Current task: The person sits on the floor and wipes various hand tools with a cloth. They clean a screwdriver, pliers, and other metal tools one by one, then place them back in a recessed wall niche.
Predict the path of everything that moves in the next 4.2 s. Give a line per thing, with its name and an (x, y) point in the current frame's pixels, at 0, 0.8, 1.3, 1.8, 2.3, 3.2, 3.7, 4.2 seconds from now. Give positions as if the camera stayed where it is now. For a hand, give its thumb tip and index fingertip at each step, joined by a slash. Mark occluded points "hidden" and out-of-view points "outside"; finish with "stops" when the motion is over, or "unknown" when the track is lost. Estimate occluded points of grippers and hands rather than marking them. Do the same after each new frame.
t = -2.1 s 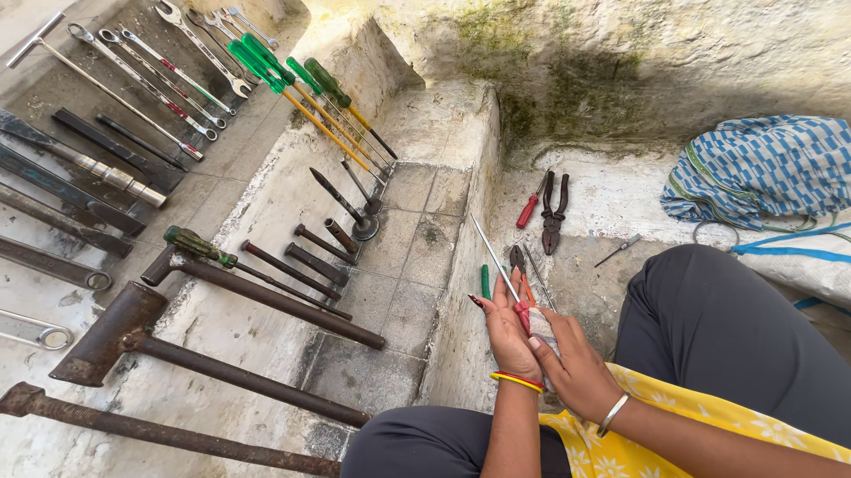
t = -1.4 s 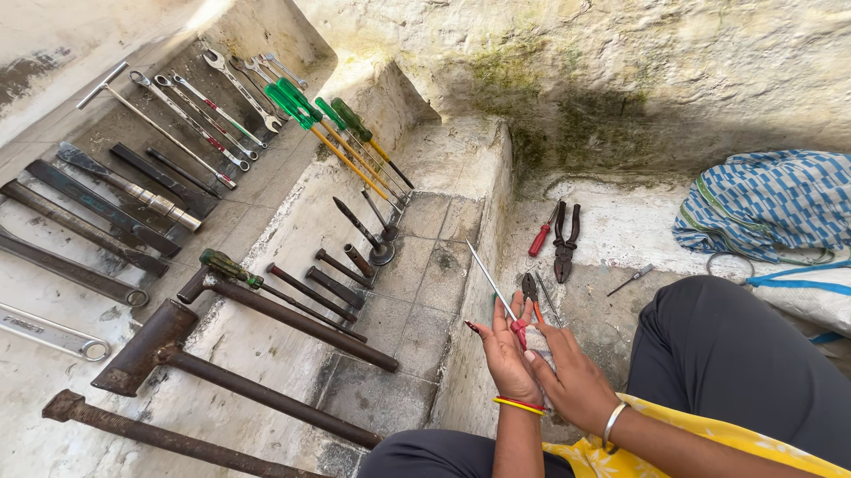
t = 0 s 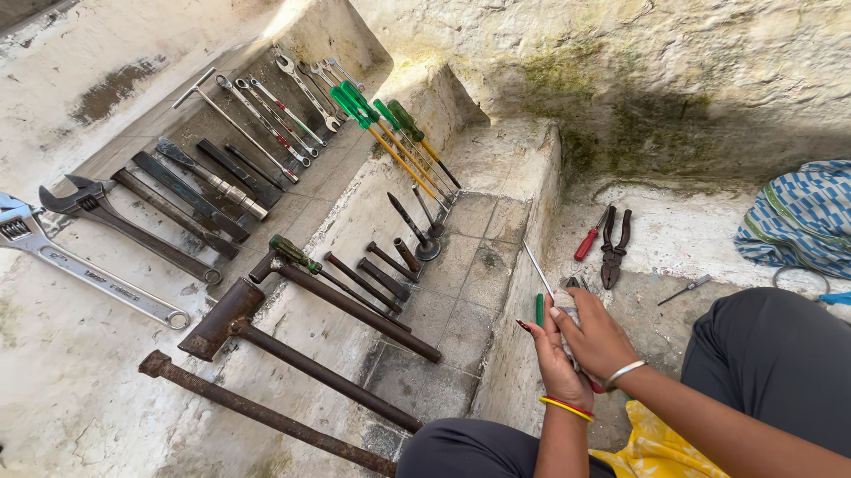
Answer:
long red-handled screwdriver: (558, 312) (553, 320) (583, 324) (591, 326) (589, 338) (596, 340) (570, 299) (509, 269)
off-white striped wiping cloth: (569, 325) (588, 359) (600, 341) (598, 329) (628, 311) (603, 337) (573, 302) (522, 246)
left hand: (526, 327)/(550, 297) (561, 329)/(562, 313) (560, 327)/(575, 351) (570, 341)/(581, 369) (561, 370)/(557, 361) (574, 365)/(565, 355) (547, 328)/(537, 320) (493, 294)/(483, 286)
right hand: (560, 313)/(569, 294) (578, 354)/(581, 347) (603, 345)/(597, 311) (608, 353)/(588, 320) (631, 325)/(619, 300) (608, 348)/(595, 329) (565, 317)/(557, 303) (527, 265)/(516, 256)

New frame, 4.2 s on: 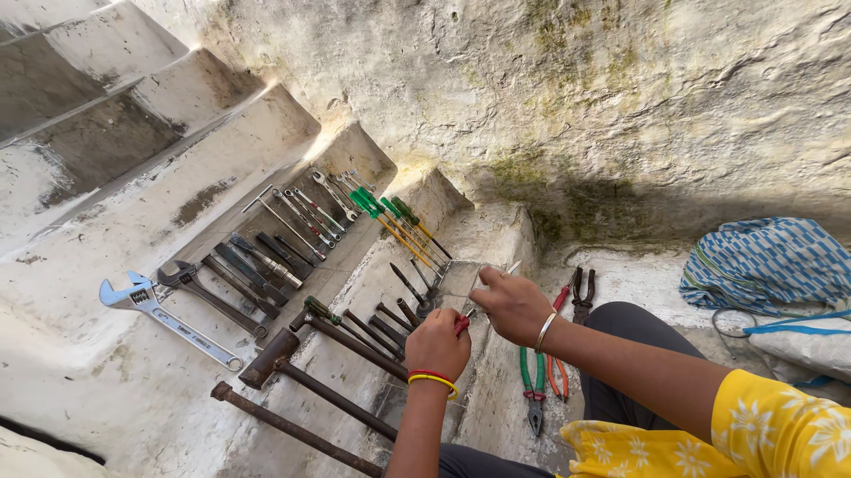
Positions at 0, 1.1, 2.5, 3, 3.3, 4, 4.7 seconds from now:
long red-handled screwdriver: (473, 309) (426, 247) (428, 213) (425, 205) (422, 210) (423, 218) (423, 218)
off-white striped wiping cloth: (481, 292) (520, 296) stops
left hand: (462, 328)/(456, 323) (416, 245)/(405, 242) (376, 237)/(366, 231) (391, 245)/(373, 228) stops
right hand: (486, 306)/(478, 300) (514, 310)/(506, 275) (441, 227)/(436, 230) (432, 214)/(428, 215) (428, 219)/(424, 220) (432, 228)/(429, 230) (434, 232)/(430, 227)

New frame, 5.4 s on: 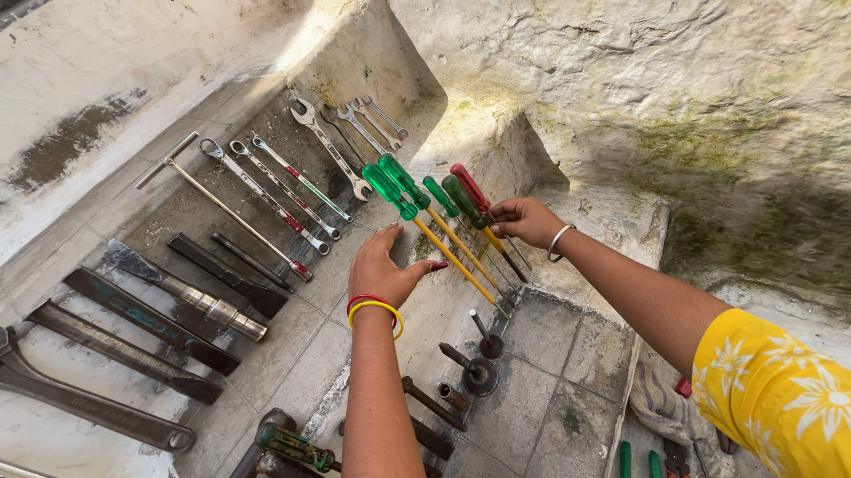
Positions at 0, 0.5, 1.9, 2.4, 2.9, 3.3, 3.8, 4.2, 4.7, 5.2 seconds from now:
long red-handled screwdriver: (488, 212) (493, 232) stops
off-white striped wiping cloth: (660, 405) (660, 405) outside outside outside outside outside outside outside outside
orange-handled pliers: (677, 466) (677, 466) (677, 466) (677, 466) outside outside outside outside outside outside
left hand: (434, 267)/(398, 226) (431, 264)/(397, 227) outside outside outside outside outside outside outside outside
right hand: (495, 228)/(486, 213) (505, 236)/(495, 213) outside/(690, 473) outside outside outside outside outside outside outside/(748, 447)

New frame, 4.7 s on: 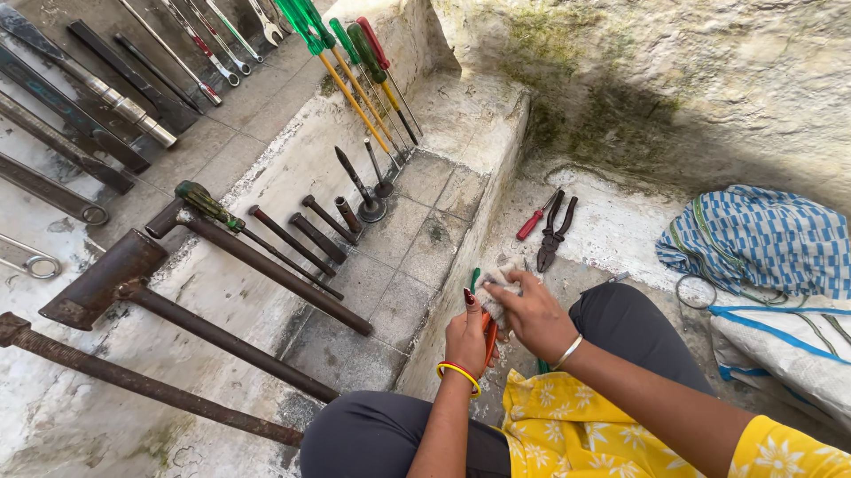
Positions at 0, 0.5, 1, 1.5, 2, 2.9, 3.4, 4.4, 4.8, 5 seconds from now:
off-white striped wiping cloth: (497, 295) (540, 261) (515, 286) (523, 299) (519, 315) (501, 317) (520, 308) (532, 291) (513, 356) (520, 295)
orange-handled pliers: (489, 332) (493, 300) (499, 311) (498, 309) (501, 311) (497, 299) (499, 310) (511, 319) (490, 304) (504, 316)
left hand: (469, 295)/(493, 323) (499, 323)/(498, 306) (497, 342)/(488, 306) (499, 342)/(488, 305) (498, 341)/(488, 307) (498, 338)/(487, 307) (501, 334)/(489, 310) (500, 304)/(510, 328) (474, 299)/(487, 319) (488, 302)/(499, 322)
right hand: (511, 310)/(491, 287) (551, 259)/(543, 238) (520, 297)/(504, 273) (522, 291)/(508, 274) (513, 299)/(501, 280) (506, 331)/(494, 312) (509, 290)/(503, 274) (528, 278)/(520, 260) (499, 336)/(487, 317) (510, 275)/(502, 258)

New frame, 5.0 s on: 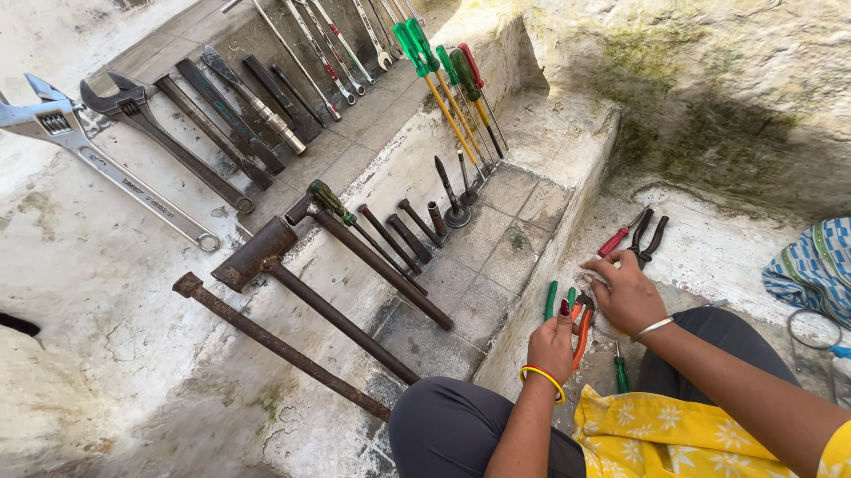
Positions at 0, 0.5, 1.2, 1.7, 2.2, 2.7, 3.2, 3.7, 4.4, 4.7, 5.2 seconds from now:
off-white striped wiping cloth: (601, 305) (581, 300) (586, 288) (590, 292) (580, 341) (586, 388) (578, 330) (590, 285) (574, 318) (603, 365) (596, 379)
orange-handled pliers: (581, 325) (568, 318) (567, 316) (572, 316) (564, 307) (562, 306) (573, 303) (570, 308) (566, 308) (587, 317) (602, 335)
left hand: (566, 308)/(575, 332) (550, 303)/(567, 321) (546, 306)/(567, 330) (559, 311)/(566, 331) (546, 305)/(560, 324) (545, 303)/(558, 323) (553, 303)/(567, 324) (555, 308)/(567, 326) (556, 307)/(564, 327) (576, 320)/(574, 335) (583, 343)/(573, 351)
right hand: (592, 284)/(584, 267) (575, 289)/(568, 273) (579, 278)/(571, 261) (586, 279)/(578, 263) (577, 332)/(563, 310) (572, 355)/(558, 329) (577, 332)/(566, 311) (590, 279)/(580, 258) (576, 320)/(565, 297) (601, 342)/(595, 320) (598, 319)/(589, 328)

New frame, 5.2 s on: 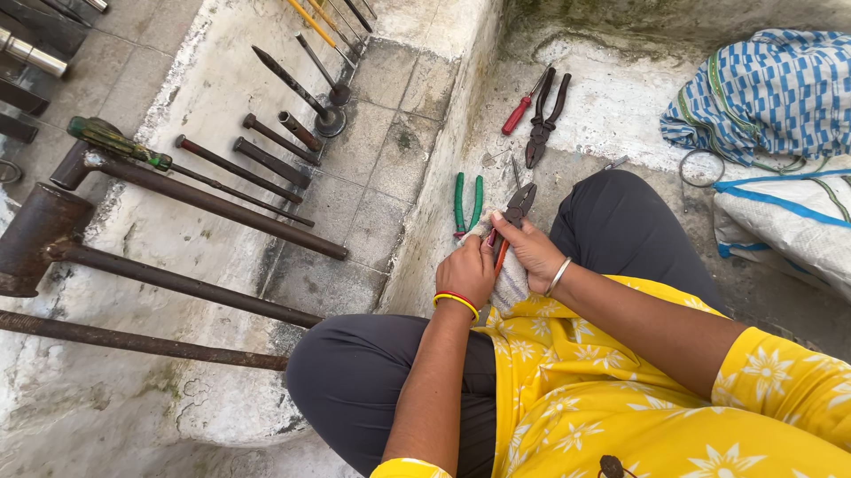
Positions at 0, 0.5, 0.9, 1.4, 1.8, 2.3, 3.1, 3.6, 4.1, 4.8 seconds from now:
off-white striped wiping cloth: (505, 272) (514, 266) (508, 254) (515, 252) (514, 256) (513, 253) (510, 284) (547, 252) (518, 266) (530, 262)
orange-handled pliers: (507, 228) (502, 222) (512, 219) (514, 215) (514, 221) (512, 216) (454, 199) (467, 207) (520, 220) (527, 216)
left hand: (488, 241)/(481, 250) (472, 228)/(468, 234) (474, 234)/(471, 226) (474, 241)/(472, 229) (474, 239)/(474, 235) (468, 230)/(468, 231) (440, 221)/(443, 226) (469, 228)/(465, 240) (469, 234)/(473, 232) (486, 246)/(490, 237)
right hand: (500, 213)/(495, 223) (496, 214)/(483, 225) (491, 195)/(476, 214) (488, 193)/(478, 214) (490, 204)/(482, 216) (481, 203)/(475, 218) (490, 221)/(481, 246) (519, 203)/(528, 219) (508, 197)/(500, 222) (502, 189)/(490, 222)

